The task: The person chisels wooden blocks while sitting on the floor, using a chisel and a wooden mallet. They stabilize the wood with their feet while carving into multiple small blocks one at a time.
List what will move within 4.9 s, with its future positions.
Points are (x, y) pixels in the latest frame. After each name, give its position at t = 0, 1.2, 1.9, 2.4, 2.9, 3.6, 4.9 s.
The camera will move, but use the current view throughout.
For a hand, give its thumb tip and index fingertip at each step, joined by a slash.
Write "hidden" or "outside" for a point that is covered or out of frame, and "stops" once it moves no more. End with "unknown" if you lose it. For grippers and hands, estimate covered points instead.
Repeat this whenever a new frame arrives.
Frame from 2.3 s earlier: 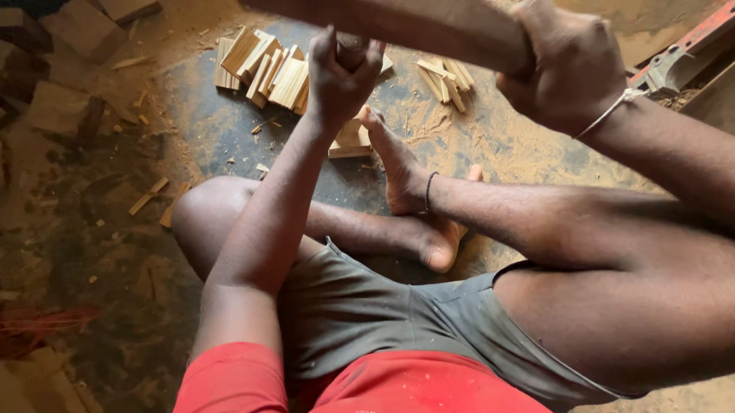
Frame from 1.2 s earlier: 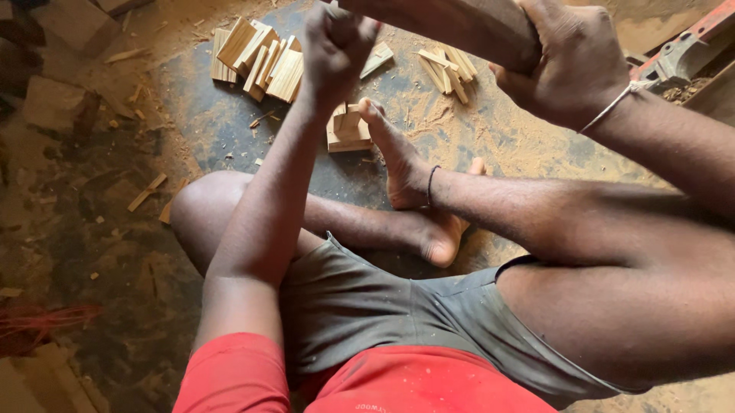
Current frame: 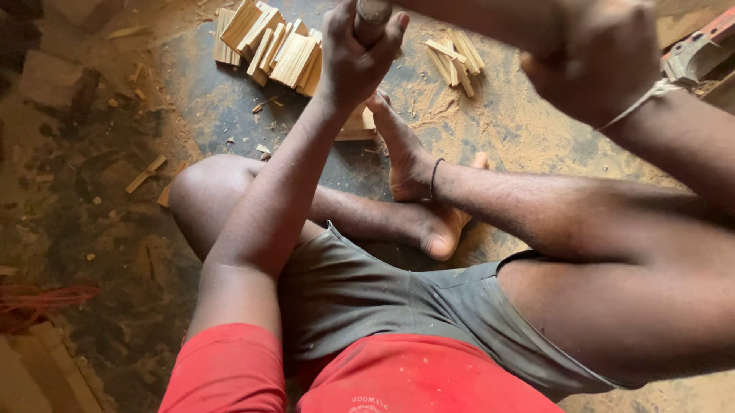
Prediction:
wooden mallet: (488, 16) (418, 17) (510, 9) (516, 13) (511, 10) outside (525, 5)
chisel with wooden handle: (370, 23) (366, 52) (344, 19) (304, 15) (312, 8) (375, 73) (362, 19)
left hand: (398, 28)/(394, 33) (397, 39)/(396, 38) (374, 9)/(362, 15) outside/(330, 16) outside/(336, 10) (394, 64)/(385, 67) (390, 20)/(380, 24)
right hand: (538, 45)/(554, 38) (526, 47)/(539, 25) (534, 37)/(549, 10) (527, 42)/(558, 11) (523, 45)/(552, 5) (522, 44)/(531, 11) (549, 27)/(553, 7)

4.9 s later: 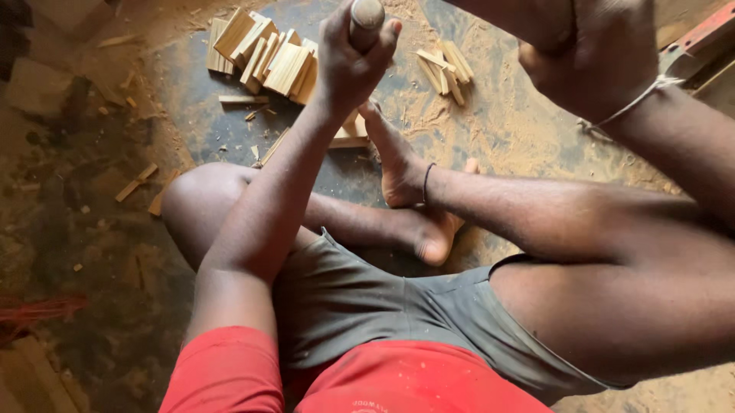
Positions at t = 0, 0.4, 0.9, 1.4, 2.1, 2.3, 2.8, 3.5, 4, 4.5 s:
wooden mallet: (523, 17) (475, 13) (409, 12) (473, 19) (411, 28) (417, 26) (461, 26) (444, 30) (543, 34) (562, 44)
chisel with wooden handle: (365, 28) (371, 33) (367, 48) (376, 37) (374, 66) (369, 59) (341, 38) (332, 40) (367, 54) (381, 42)
left hand: (392, 30)/(383, 33) (396, 34)/(384, 38) (397, 40)/(391, 37) (407, 35)/(393, 34) (404, 49)/(394, 54) (398, 49)/(387, 57) (378, 31)/(362, 33) (363, 21)/(352, 24) (397, 48)/(380, 48) (403, 34)/(387, 44)
right hand: (546, 38)/(549, 19) (525, 46)/(536, 11) (517, 55)/(525, 29) (515, 63)/(530, 24) (521, 62)/(534, 39) (514, 64)/(526, 37) (505, 72)/(523, 19) (494, 78)/(511, 30) (517, 61)/(543, 53) (525, 46)/(551, 70)

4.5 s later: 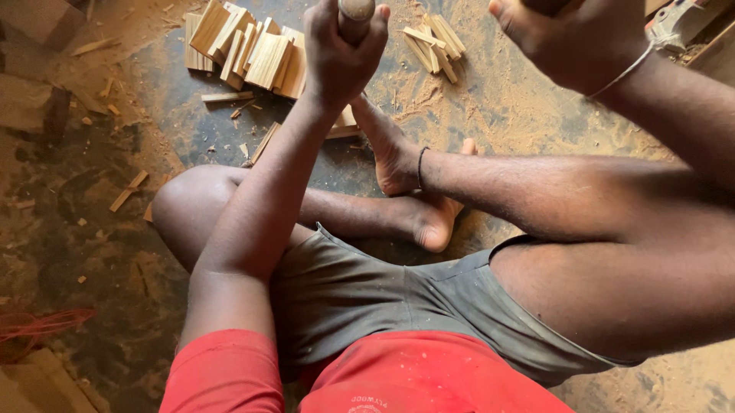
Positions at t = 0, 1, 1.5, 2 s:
wooden mallet: (546, 5) (400, 9) (409, 3) (379, 15)
chisel with wooden handle: (354, 19) (361, 30) (358, 30) (347, 51)
left hand: (377, 8)/(361, 22) (386, 22)/(369, 48) (387, 16)/(372, 35) (371, 46)/(373, 46)
right hand: (506, 10)/(536, 34) (512, 20)/(516, 13) (502, 49)/(515, 1) (480, 65)/(484, 15)

